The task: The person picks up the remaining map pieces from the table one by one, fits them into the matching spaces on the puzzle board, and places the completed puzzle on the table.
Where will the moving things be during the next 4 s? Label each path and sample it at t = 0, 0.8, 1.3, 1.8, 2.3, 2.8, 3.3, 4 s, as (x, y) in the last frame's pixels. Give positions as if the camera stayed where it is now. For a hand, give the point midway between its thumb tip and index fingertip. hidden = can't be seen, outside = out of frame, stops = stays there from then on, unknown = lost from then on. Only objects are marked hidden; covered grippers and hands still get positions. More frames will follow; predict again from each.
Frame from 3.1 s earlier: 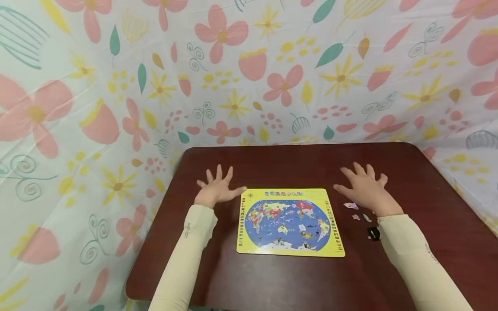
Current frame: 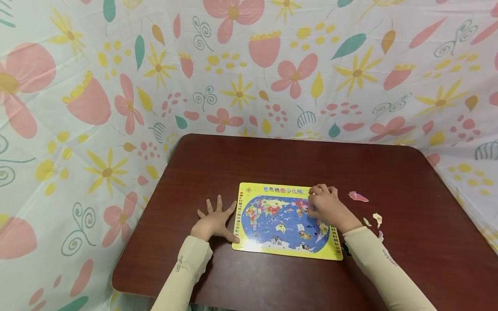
large bright pink map piece: (358, 197) (358, 197) (356, 196) (354, 195) (353, 196) (354, 196) (344, 190) (306, 198)
right hand: (318, 210) (317, 214) (344, 192) (363, 195) (363, 197) (363, 198) (353, 193) (315, 202)

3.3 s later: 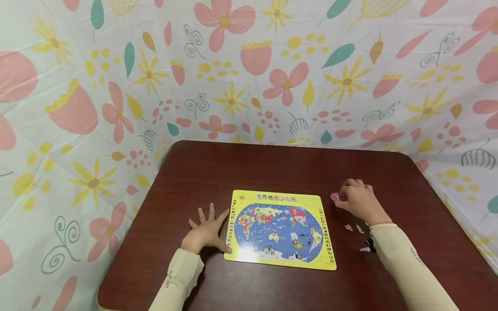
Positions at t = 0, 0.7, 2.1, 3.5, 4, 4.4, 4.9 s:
large bright pink map piece: (337, 196) (300, 205) (296, 211) stops
right hand: (345, 199) (308, 209) (305, 213) (315, 218) (354, 225) (368, 231) (371, 233)

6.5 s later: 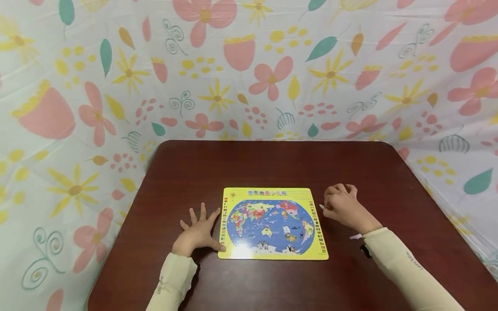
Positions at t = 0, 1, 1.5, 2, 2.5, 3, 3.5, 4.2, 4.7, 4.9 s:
small pale green map piece: (322, 206) (292, 215) (290, 214) hidden hidden hidden hidden hidden hidden hidden
pale yellow map piece: (357, 215) (357, 215) (357, 215) (357, 213) (356, 211) (356, 211) (356, 211) (339, 212) (312, 217) (306, 221)
right hand: (335, 211) (304, 219) (301, 218) (342, 206) (362, 207) (362, 210) (362, 211) (347, 210) (320, 219) (318, 221)

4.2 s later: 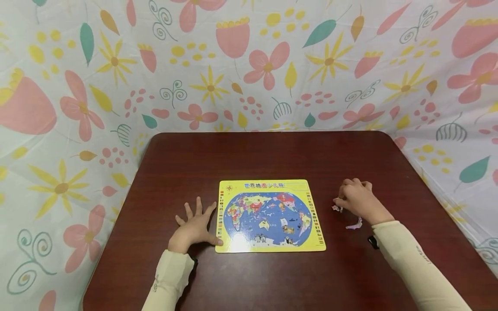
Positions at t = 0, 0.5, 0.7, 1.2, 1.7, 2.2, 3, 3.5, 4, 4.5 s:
pale yellow map piece: (338, 205) (310, 210) (304, 214) (301, 215) (300, 216) (301, 216) hidden hidden hidden hidden
thin lilac map piece: (356, 225) (356, 225) (356, 225) (356, 225) (356, 225) (356, 225) (356, 223) (356, 221) (357, 221) (349, 216)
right hand: (346, 203) (319, 212) (316, 214) (312, 217) (311, 218) (312, 218) (325, 212) (361, 226) (361, 226) (354, 220)

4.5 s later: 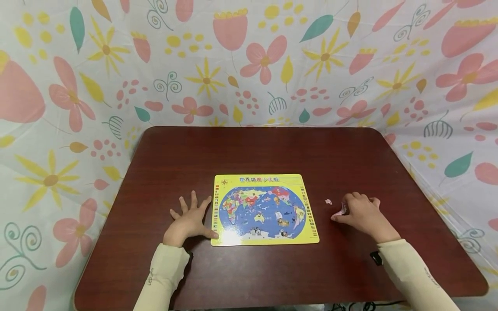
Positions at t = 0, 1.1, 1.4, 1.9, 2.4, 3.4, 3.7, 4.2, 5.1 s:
thin lilac map piece: (343, 209) (297, 216) (297, 217) (297, 218) (297, 218) hidden hidden hidden hidden
right hand: (347, 214) (301, 221) (301, 222) (301, 222) (303, 220) (336, 199) (337, 202) stops

